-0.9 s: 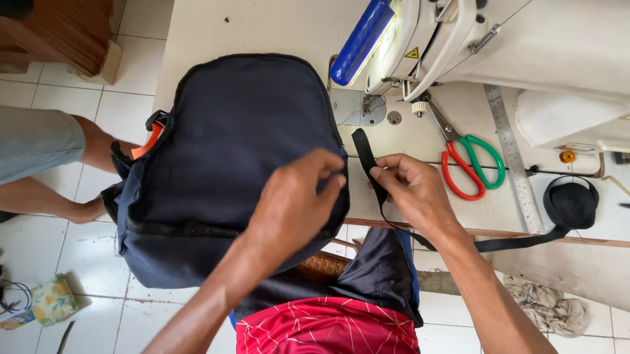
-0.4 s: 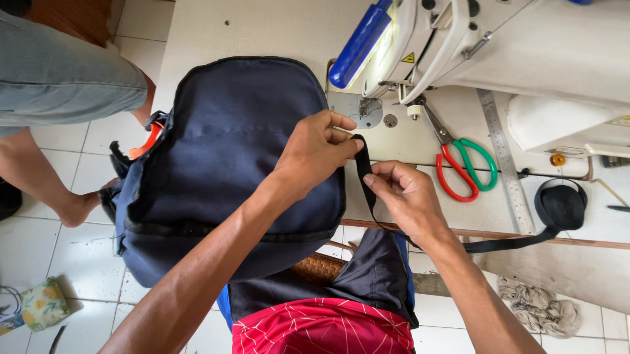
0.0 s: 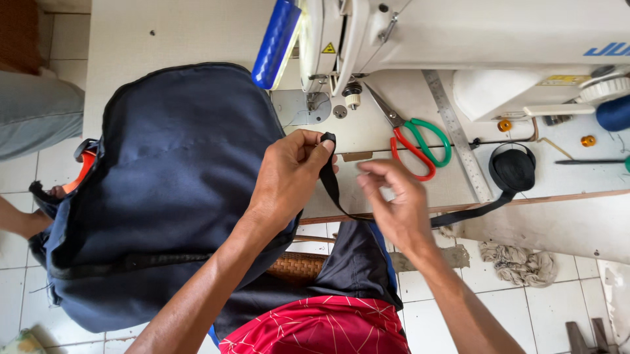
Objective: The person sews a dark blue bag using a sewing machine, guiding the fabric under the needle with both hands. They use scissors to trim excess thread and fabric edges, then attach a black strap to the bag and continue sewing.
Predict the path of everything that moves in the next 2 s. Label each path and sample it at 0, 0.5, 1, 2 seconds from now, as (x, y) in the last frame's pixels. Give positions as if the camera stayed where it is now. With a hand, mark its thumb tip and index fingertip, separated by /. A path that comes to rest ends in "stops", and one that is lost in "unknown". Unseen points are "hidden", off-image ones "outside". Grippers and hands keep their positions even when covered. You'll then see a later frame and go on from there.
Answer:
black webbing strap: (330, 182) (381, 174) (379, 181) (379, 185)
scissors with red and green handles: (405, 133) (407, 135) (426, 250) (407, 241)
left hand: (329, 146)/(336, 149) (375, 177)/(381, 171) (374, 180)/(367, 170) (373, 183)/(368, 175)
right hand: (363, 175)/(361, 167) (418, 156)/(427, 140) (429, 264)/(409, 258) (404, 253)/(392, 249)

